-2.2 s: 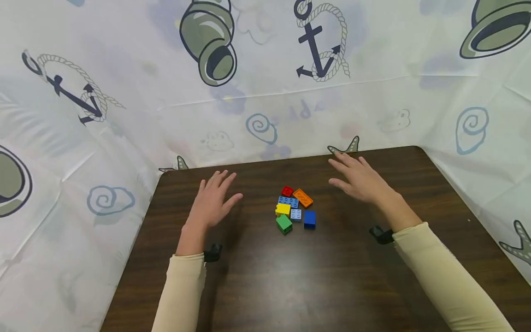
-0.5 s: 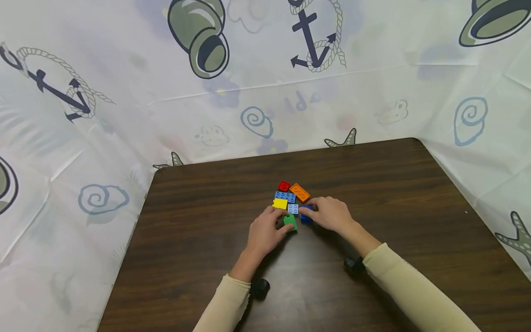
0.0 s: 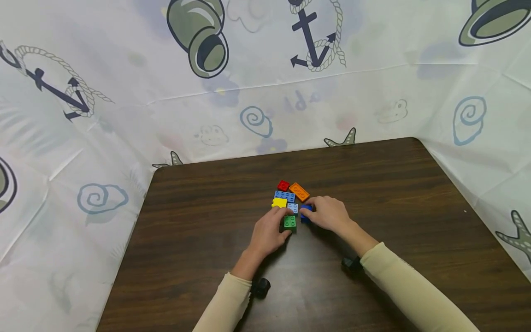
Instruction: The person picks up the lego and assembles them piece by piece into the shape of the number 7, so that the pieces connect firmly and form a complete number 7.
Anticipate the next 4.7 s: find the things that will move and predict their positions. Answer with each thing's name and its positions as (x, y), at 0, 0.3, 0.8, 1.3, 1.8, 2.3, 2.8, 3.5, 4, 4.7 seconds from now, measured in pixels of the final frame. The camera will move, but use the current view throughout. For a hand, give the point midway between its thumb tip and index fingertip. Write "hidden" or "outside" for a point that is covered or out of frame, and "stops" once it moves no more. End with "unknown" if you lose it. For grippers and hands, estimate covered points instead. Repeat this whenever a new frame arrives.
dark blue square lego brick: (306, 214) (306, 212) (306, 208) (305, 209) (301, 205) (293, 215) stops
right hand: (296, 208) (293, 208) (296, 207) (296, 208) (292, 203) (284, 215) (282, 218) stops

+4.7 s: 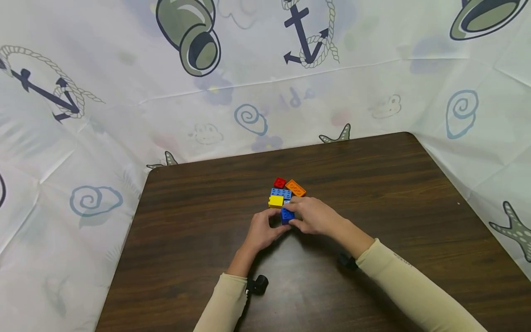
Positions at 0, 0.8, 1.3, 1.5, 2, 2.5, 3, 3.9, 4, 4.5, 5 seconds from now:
right hand: (279, 217) (280, 217) (279, 217) (279, 217) (279, 216) (279, 216) (279, 216) (284, 200) (282, 199) (273, 201) (277, 200)

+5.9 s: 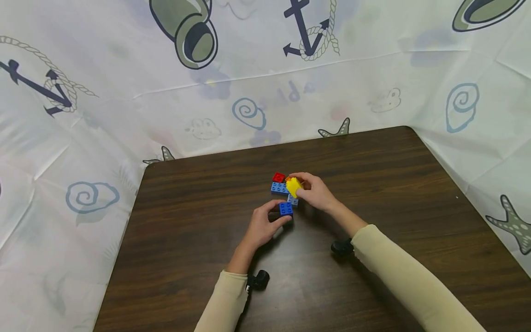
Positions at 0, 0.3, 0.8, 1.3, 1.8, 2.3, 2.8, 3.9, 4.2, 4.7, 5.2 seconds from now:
yellow square lego brick: (294, 187) (292, 189) (289, 195) (286, 202) stops
right hand: (286, 184) (286, 189) (282, 195) (278, 202) stops

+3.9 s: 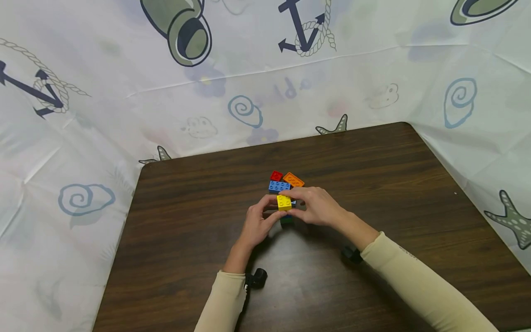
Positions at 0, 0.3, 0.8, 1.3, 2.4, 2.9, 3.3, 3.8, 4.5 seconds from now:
orange long lego brick: (294, 180) (294, 180) (294, 180) (294, 180) (294, 180) (294, 180) (294, 180) (293, 183) (302, 187)
right hand: (277, 204) (277, 203) (277, 204) (278, 204) (278, 204) (285, 206) (296, 188) (291, 183) (299, 187)

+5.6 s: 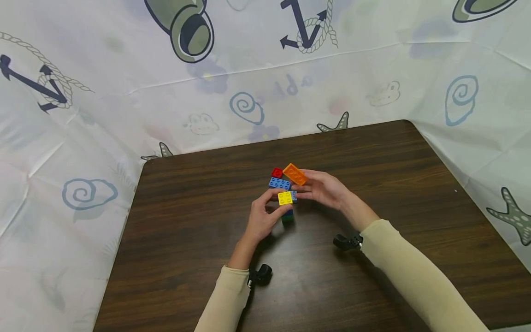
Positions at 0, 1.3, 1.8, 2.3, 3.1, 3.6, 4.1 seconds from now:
orange long lego brick: (295, 174) (278, 198) stops
right hand: (291, 172) (277, 197) stops

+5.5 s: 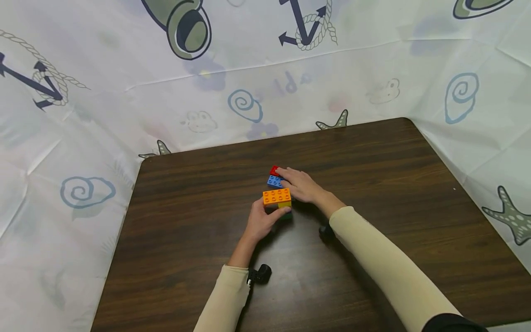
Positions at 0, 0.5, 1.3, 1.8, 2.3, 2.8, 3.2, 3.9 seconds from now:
red square lego brick: (275, 171) (285, 173) (296, 171) (272, 176) (261, 190) (254, 196) stops
left hand: (279, 202) (280, 202) (280, 203) (275, 200) (254, 189) (250, 195) (252, 198) (258, 198)
right hand: (272, 177) (277, 173) (290, 170) (265, 172) (254, 184) (258, 194) (267, 200) (267, 200)

